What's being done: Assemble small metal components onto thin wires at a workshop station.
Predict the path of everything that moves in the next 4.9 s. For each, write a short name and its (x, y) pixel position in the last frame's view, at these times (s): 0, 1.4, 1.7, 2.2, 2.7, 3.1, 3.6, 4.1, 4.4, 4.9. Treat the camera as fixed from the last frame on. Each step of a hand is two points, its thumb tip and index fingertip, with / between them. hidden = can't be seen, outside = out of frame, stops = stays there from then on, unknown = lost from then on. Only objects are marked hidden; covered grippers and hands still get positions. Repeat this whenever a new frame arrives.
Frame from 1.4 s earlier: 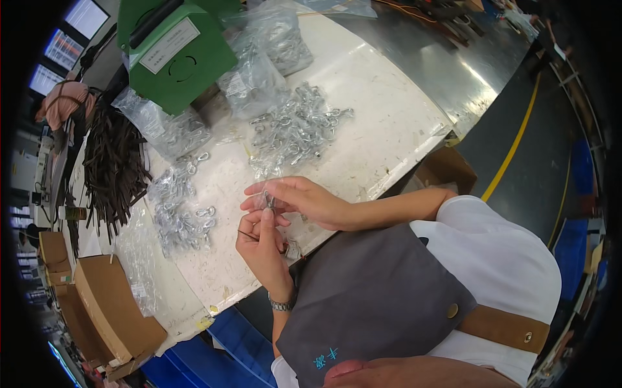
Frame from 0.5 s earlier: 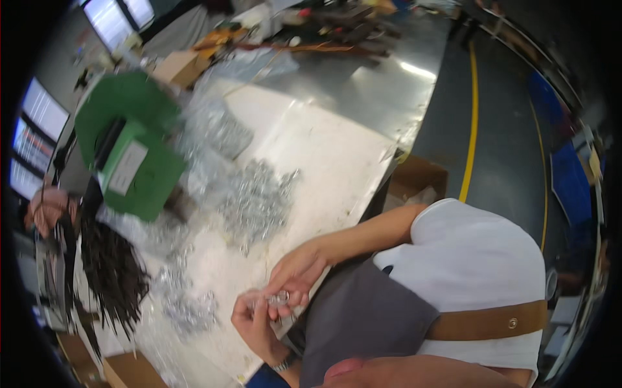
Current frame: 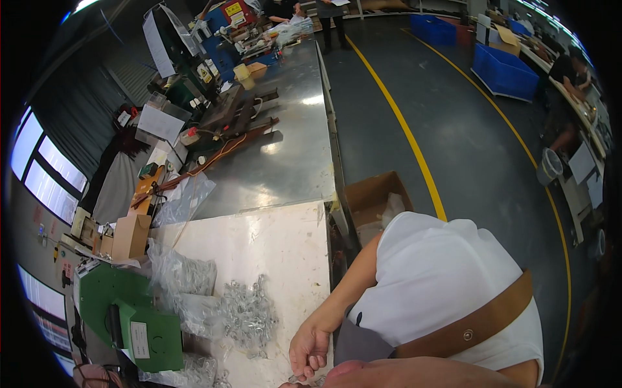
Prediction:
thin metal pick: hidden outside (257, 385) (259, 381) outside outside outside outside (280, 382) (286, 381)
small tag on red cord: hidden outside outside outside outside (316, 385) (323, 381) (324, 373) stops
silver swivel clasp: hidden hidden hidden hidden (282, 375) (281, 371) (261, 357) (261, 350) (272, 364) (284, 363)
small clear plastic sleeve: hidden hidden hidden hidden (284, 367) (283, 374) (265, 364) stops
left hand: (290, 384)/(293, 385) outside outside (268, 387)/outside (283, 386)/(280, 387) (274, 377)/(278, 376) (271, 380)/(272, 375) (281, 377)/(288, 370) (278, 369)/(281, 363) (285, 367)/(288, 361)
right hand: (300, 376)/(305, 373) (249, 338)/(239, 338) (287, 361)/(276, 361) (300, 367)/(294, 366) (280, 375)/(266, 372) (287, 377)/(297, 377) (272, 368)/(274, 372) (253, 350)/(257, 363) (265, 364)/(265, 374) (259, 358)/(259, 369)

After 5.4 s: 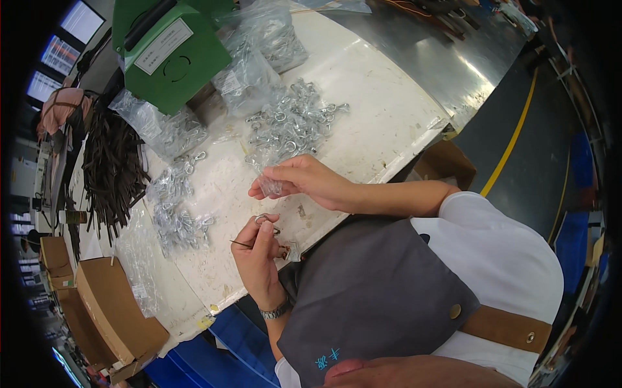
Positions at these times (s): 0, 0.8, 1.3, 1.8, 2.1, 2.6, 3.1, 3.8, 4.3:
thin metal pick: (240, 243) (238, 254) (245, 236) (229, 241) (244, 240) (250, 218) hidden hidden (209, 202)
small tag on red cord: (292, 252) (289, 255) (291, 251) (278, 256) (281, 255) (281, 253) (290, 262) (272, 259) (267, 260)
silver swivel clasp: (266, 222) (259, 214) (264, 201) (268, 206) (274, 223) (270, 212) (276, 220) (269, 189) hidden
small clear plastic sleeve: (270, 185) (266, 194) (263, 186) (263, 196) (260, 223) (258, 210) (273, 220) (266, 190) hidden
left hand: (263, 223)/(270, 216) (252, 223)/(252, 213) (258, 213)/(260, 217) (246, 224)/(246, 214) (260, 218)/(263, 219) (254, 229)/(255, 212) (276, 225)/(275, 206) (254, 227)/(256, 213) (217, 214)/(210, 211)
right hand: (268, 171)/(255, 185) (266, 182)/(251, 193) (266, 189)/(247, 186) (269, 203)/(248, 192) (275, 224)/(262, 225) (280, 216)/(290, 223) (282, 221)/(286, 226) (279, 190)/(281, 189) (279, 209)/(260, 189)

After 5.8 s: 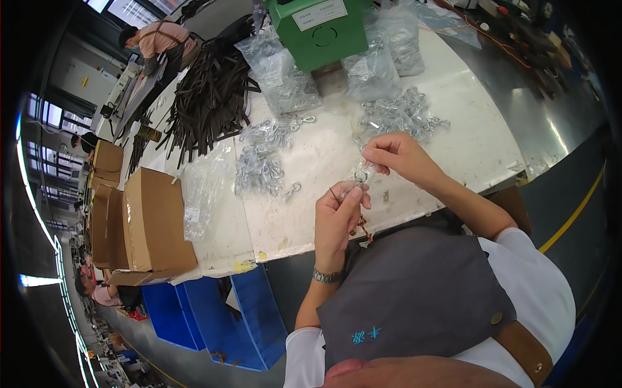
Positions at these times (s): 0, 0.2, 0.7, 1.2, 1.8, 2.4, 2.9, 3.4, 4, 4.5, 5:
thin metal pick: (335, 196) (336, 193) (333, 192) (310, 196) (331, 197) (322, 192) (317, 207) hidden hidden (332, 194) (310, 199)
small tag on red cord: (366, 240) (366, 237) (362, 228) (363, 223) (363, 222) (363, 229) (355, 227) (363, 235) (333, 236) (346, 234) (348, 238)
silver swivel clasp: (361, 176) (358, 179) (354, 179) (346, 180) (356, 170) (352, 197) (351, 205) (352, 198) hidden hidden hidden
silver swivel clasp: (292, 191) (292, 191) (292, 191) (292, 191) (292, 191) (292, 191) (292, 191) (292, 191) (296, 188) (343, 187) (357, 178)
small clear plastic sleeve: (363, 168) (355, 171) (356, 165) (364, 163) (365, 160) (346, 187) (343, 200) (350, 198) hidden hidden hidden
left hand: (359, 189)/(366, 188) (355, 184)/(363, 183) (355, 186)/(360, 182) (336, 181)/(338, 177) (346, 178)/(347, 182) (342, 193)/(349, 185) (340, 200)/(340, 186) (352, 204)/(357, 185) (299, 195)/(296, 183) (343, 195)/(340, 184) (329, 190)/(332, 189)
right hand: (365, 155)/(364, 167) (362, 169)/(346, 178) (357, 161)/(342, 176) (366, 150)/(349, 161) (365, 158)/(345, 162) (358, 201)/(355, 214) (361, 199)/(353, 213) (363, 203)/(361, 212) (389, 129)/(385, 109) (350, 189)/(349, 201) (365, 177)/(368, 190)

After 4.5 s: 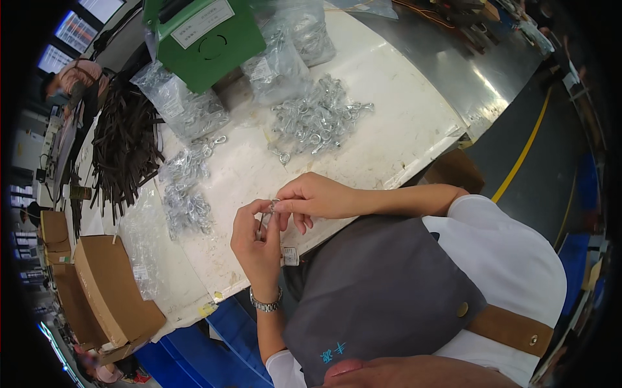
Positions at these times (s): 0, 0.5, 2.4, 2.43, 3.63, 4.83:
thin metal pick: (261, 219) (242, 229) (255, 230) (257, 230) (253, 233) (260, 234)
small tag on red cord: (290, 256) (294, 257) (305, 254) (305, 254) (304, 252) (311, 257)
silver swivel clasp: (271, 208) (284, 195) (282, 204) (283, 203) (288, 209) (288, 208)
left hand: (273, 216)/(267, 207) (258, 215)/(261, 212) (277, 210)/(280, 212) (277, 211)/(281, 212) (260, 215)/(266, 212) (285, 218)/(282, 213)
right hand: (278, 209)/(282, 221) (291, 192)/(298, 204) (288, 197)/(298, 213) (289, 195)/(298, 212) (286, 217)/(288, 213) (285, 202)/(284, 200)

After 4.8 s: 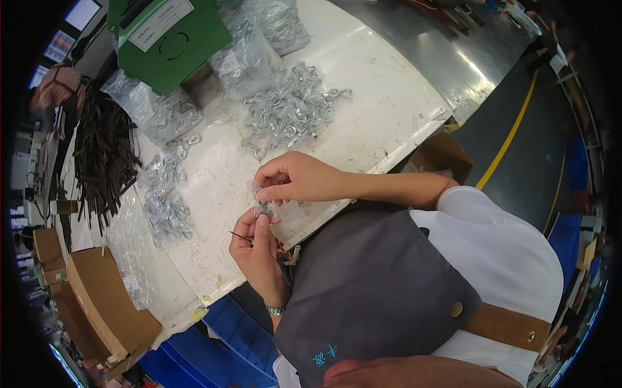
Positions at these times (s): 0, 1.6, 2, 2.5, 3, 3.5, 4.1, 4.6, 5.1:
thin metal pick: (239, 236) (188, 218) (176, 237) (209, 234) (216, 244) (223, 230) (235, 221) (240, 230) (223, 245)
small tag on red cord: (294, 255) (260, 258) (261, 258) (272, 253) (276, 254) (275, 251) (287, 256) (289, 262) (284, 256)
silver swivel clasp: hidden (192, 219) (204, 221) (244, 211) (245, 205) (257, 213) (256, 192) (265, 209) (247, 203)
small clear plastic sleeve: hidden hidden (193, 212) (240, 214) (240, 210) (257, 218) (251, 188) (254, 178) (254, 185)
left hand: (263, 216)/(260, 212) (199, 218)/(192, 218) (196, 223)/(193, 215) (225, 215)/(231, 211) (225, 215)/(229, 207) (235, 208)/(239, 203) (256, 202)/(261, 191) (267, 215)/(270, 208) (241, 213)/(241, 203)
right hand: (261, 201)/(260, 198) (268, 224)/(264, 224) (247, 212)/(238, 210) (253, 212)/(255, 211) (250, 206)/(251, 205) (264, 222)/(264, 223) (245, 177)/(237, 199) (254, 162)/(241, 185) (254, 162)/(241, 183)

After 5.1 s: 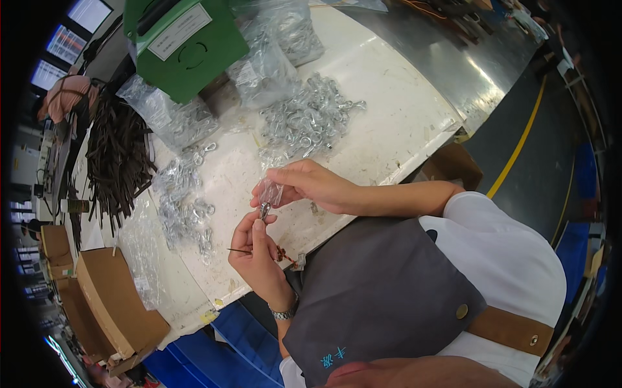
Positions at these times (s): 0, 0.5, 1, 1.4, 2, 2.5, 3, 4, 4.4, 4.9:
thin metal pick: (238, 250) (245, 235) (238, 239) (257, 236) (227, 237) (206, 237) (211, 236) (239, 228) (234, 237) (254, 248)
small tag on red cord: (298, 263) (300, 257) (296, 258) (296, 258) (296, 262) (275, 266) (273, 267) (289, 262) stops
silver swivel clasp: (263, 210) (265, 198) (271, 219) (279, 218) (280, 218) hidden hidden hidden hidden hidden
silver swivel clasp: (205, 242) (205, 242) (205, 242) (205, 242) (205, 242) (209, 250) (223, 226) (263, 215) (263, 215) (282, 207)
small clear plastic sleeve: (270, 193) (263, 192) (261, 212) (265, 218) (278, 218) hidden hidden hidden hidden hidden
left hand: (257, 220)/(257, 211) (263, 209)/(254, 200) (261, 219)/(265, 210) (269, 213)/(269, 212) (282, 228)/(280, 206) (220, 234)/(216, 228) (224, 235)/(221, 234) (252, 220)/(263, 221) (250, 219)/(259, 218) (261, 220)/(267, 218)
right hand: (272, 171)/(258, 191) (267, 196)/(252, 199) (278, 225)/(251, 215) (284, 223)/(283, 222) (285, 221)/(287, 224) (291, 150)/(281, 138) (278, 225)/(258, 206) (268, 203)/(270, 204) (266, 204)/(278, 207) (271, 207)/(278, 207)

